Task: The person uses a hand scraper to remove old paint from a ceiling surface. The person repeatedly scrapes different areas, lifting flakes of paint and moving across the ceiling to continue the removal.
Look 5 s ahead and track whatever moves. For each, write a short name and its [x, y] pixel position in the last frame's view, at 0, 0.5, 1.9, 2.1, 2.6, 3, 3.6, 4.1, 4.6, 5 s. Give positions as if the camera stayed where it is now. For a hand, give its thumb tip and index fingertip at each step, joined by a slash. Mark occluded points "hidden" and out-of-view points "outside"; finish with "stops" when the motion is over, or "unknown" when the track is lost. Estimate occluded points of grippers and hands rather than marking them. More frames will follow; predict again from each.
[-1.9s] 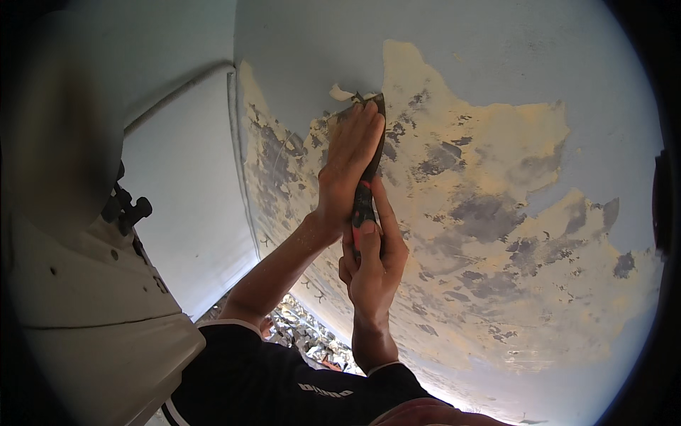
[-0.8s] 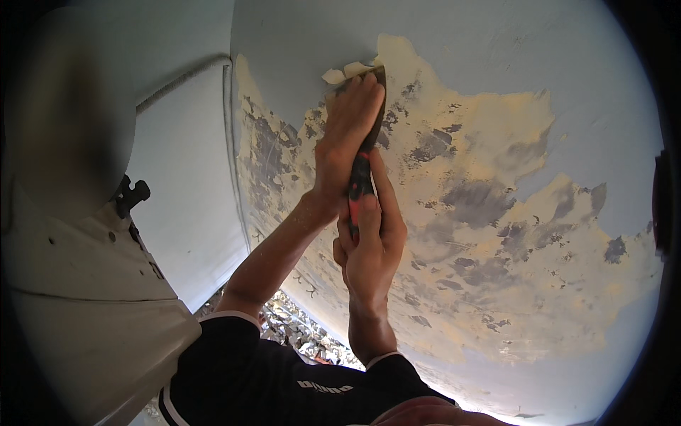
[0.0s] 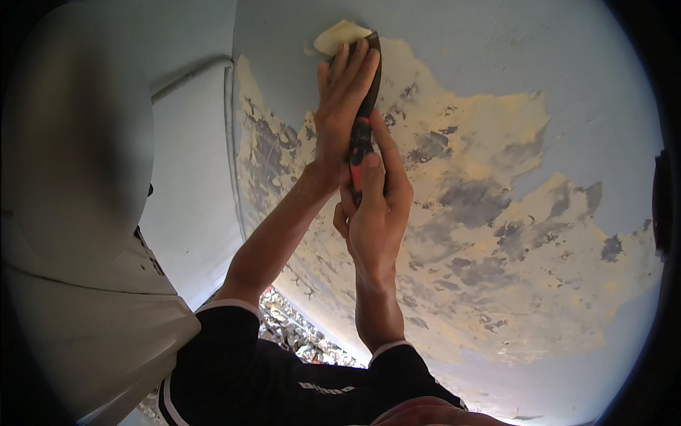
paint scraper with red and black handle: [364, 115] [349, 115] [330, 179] [327, 195] [323, 179] [322, 171] [322, 191] [330, 157] [324, 137] [318, 119]
left hand: [383, 113]/[373, 62] [370, 97]/[358, 46] [343, 180]/[337, 128] [339, 188]/[337, 146] [337, 167]/[338, 133] [335, 157]/[336, 122] [333, 171]/[335, 138] [347, 149]/[344, 104] [342, 132]/[333, 85] [338, 113]/[326, 64]
right hand: [372, 161]/[369, 129] [357, 144]/[357, 111] [330, 213]/[333, 183] [327, 227]/[329, 200] [322, 218]/[323, 189] [320, 213]/[319, 187] [318, 225]/[320, 197] [328, 199]/[329, 169] [329, 180]/[330, 151] [327, 158]/[326, 130]

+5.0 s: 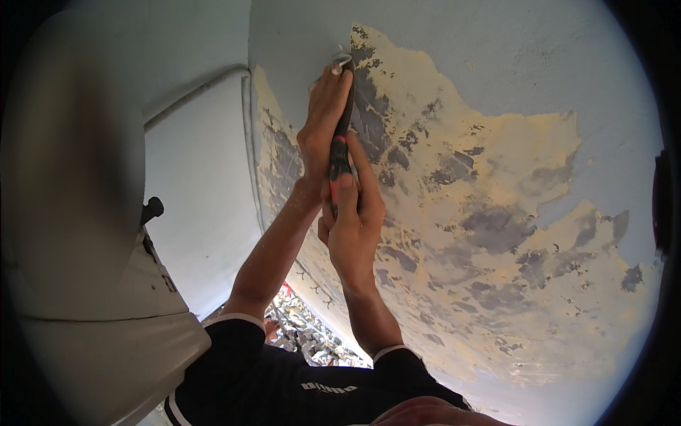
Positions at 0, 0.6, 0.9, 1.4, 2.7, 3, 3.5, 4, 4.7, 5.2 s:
paint scraper with red and black handle: [340, 134] [340, 132] [343, 124] [338, 100] [328, 180] [325, 178] [312, 203] [310, 203] [320, 184] [346, 189]
left hand: [361, 129]/[348, 76] [358, 122]/[353, 77] [362, 115]/[354, 65] [365, 98]/[350, 44] [340, 185]/[335, 130] [335, 177]/[326, 133] [324, 191]/[317, 158] [320, 190]/[317, 161] [331, 174]/[326, 139] [362, 173]/[367, 144]
right hand: [349, 176]/[349, 146] [342, 178]/[344, 146] [346, 169]/[347, 136] [346, 141]/[344, 110] [331, 213]/[335, 186] [326, 212]/[330, 186] [314, 228]/[318, 207] [309, 230]/[312, 208] [319, 215]/[325, 191] [343, 229]/[351, 202]

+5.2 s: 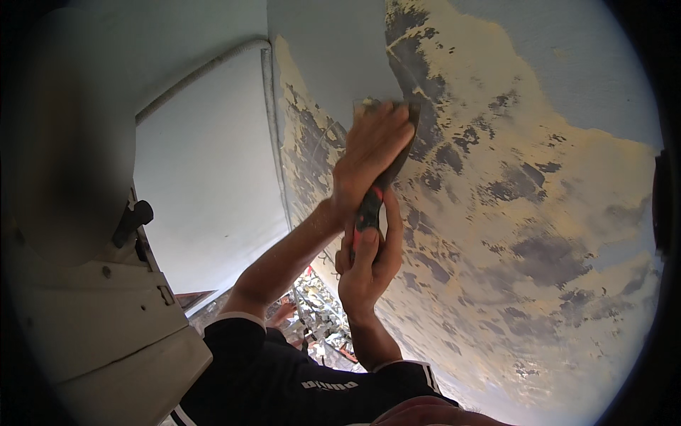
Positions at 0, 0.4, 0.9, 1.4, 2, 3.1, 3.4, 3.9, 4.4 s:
paint scraper with red and black handle: [380, 183] [383, 158] [473, 218] [461, 200] [486, 167] [441, 152] [425, 110] [410, 101] [395, 114]
left hand: [400, 167]/[409, 132] [411, 151]/[398, 88] [449, 217]/[431, 153] [485, 201]/[455, 123] [510, 152]/[475, 63] [479, 148]/[431, 57] [469, 117]/[419, 27] [440, 106]/[400, 25] [440, 160]/[385, 79]
right hand: [372, 232]/[383, 197] [383, 204]/[390, 166] [459, 276]/[483, 231] [457, 269]/[467, 243] [523, 223]/[492, 250] [478, 195]/[443, 194] [463, 137]/[431, 157] [427, 127]/[413, 148] [407, 157]/[387, 162]

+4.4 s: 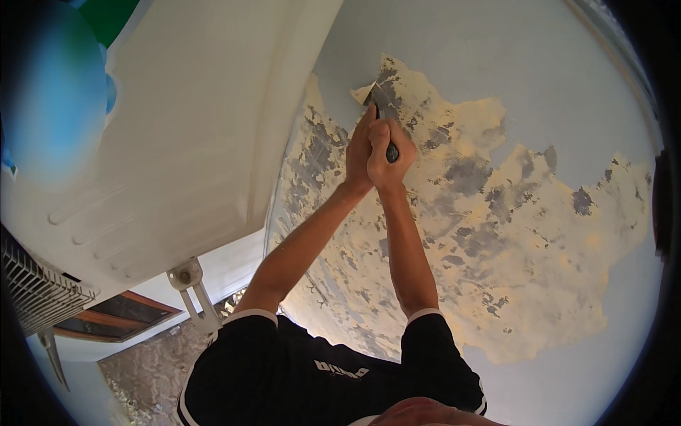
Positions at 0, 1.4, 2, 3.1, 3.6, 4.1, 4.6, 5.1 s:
paint scraper with red and black handle: [378, 115] [375, 116] [367, 136] [369, 146] [358, 146] [361, 146] [359, 147] [353, 146]
left hand: [400, 142]/[373, 104] [385, 116]/[370, 95] [376, 146]/[361, 114] [374, 152]/[361, 123] [365, 155]/[358, 127] [371, 154]/[356, 124] [366, 155]/[357, 124] [366, 157]/[348, 127]
right hand: [384, 124]/[374, 134] [372, 115]/[363, 120] [362, 147]/[358, 154] [360, 159]/[356, 166] [344, 171]/[344, 173] [354, 165]/[354, 174] stops

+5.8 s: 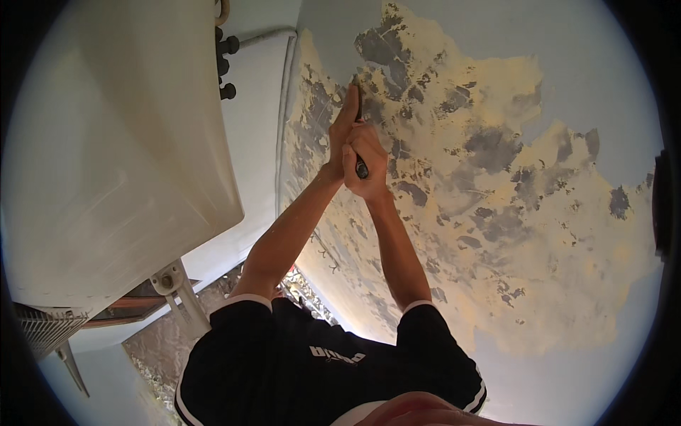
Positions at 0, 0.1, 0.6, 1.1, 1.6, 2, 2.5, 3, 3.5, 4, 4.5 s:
paint scraper with red and black handle: [360, 119] [357, 120] [357, 124] [347, 134] [347, 140] [342, 147] [340, 157] [332, 139] [325, 118] [326, 130] [321, 97]
left hand: [370, 127]/[352, 89] [367, 126]/[350, 90] [365, 126]/[351, 89] [349, 131]/[348, 95] [342, 143]/[349, 111] [348, 154]/[349, 119] [344, 159]/[343, 128] [333, 139]/[339, 112] [327, 124]/[336, 96] [327, 130]/[336, 102] [320, 104]/[326, 75]
right hand: [348, 147]/[348, 148] [348, 148]/[348, 150] [344, 151]/[343, 154] [347, 165]/[359, 147] [343, 168]/[347, 148] [339, 168]/[338, 149] [340, 176]/[338, 158] [325, 160]/[329, 142] [318, 146]/[323, 128] [318, 148]/[323, 130] [318, 125]/[320, 109]

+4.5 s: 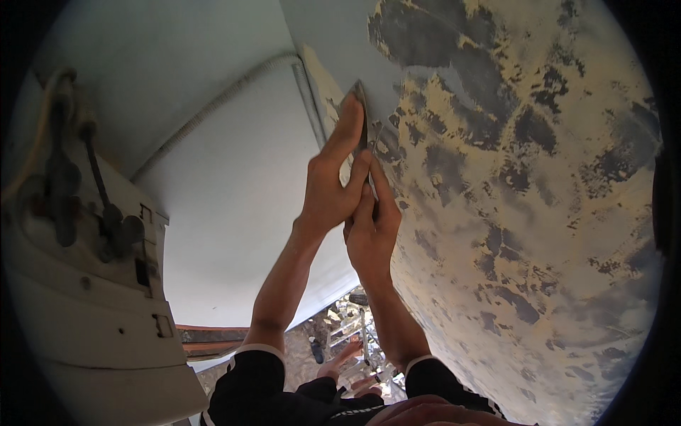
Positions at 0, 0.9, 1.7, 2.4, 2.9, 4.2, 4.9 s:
paint scraper with red and black handle: [363, 147] [396, 131] [401, 64] [409, 64] [412, 45] [415, 33] outside
left hand: [363, 160]/[358, 111] [395, 119]/[383, 52] [415, 52]/[396, 6] [410, 39]/outside outside [426, 94]/outside [435, 22]/outside
right hand: [367, 192]/[368, 164] [394, 199]/[392, 137] [417, 127]/[403, 77] [399, 97]/[397, 63] [429, 77]/[402, 32] [435, 14]/[405, 18] [449, 27]/outside

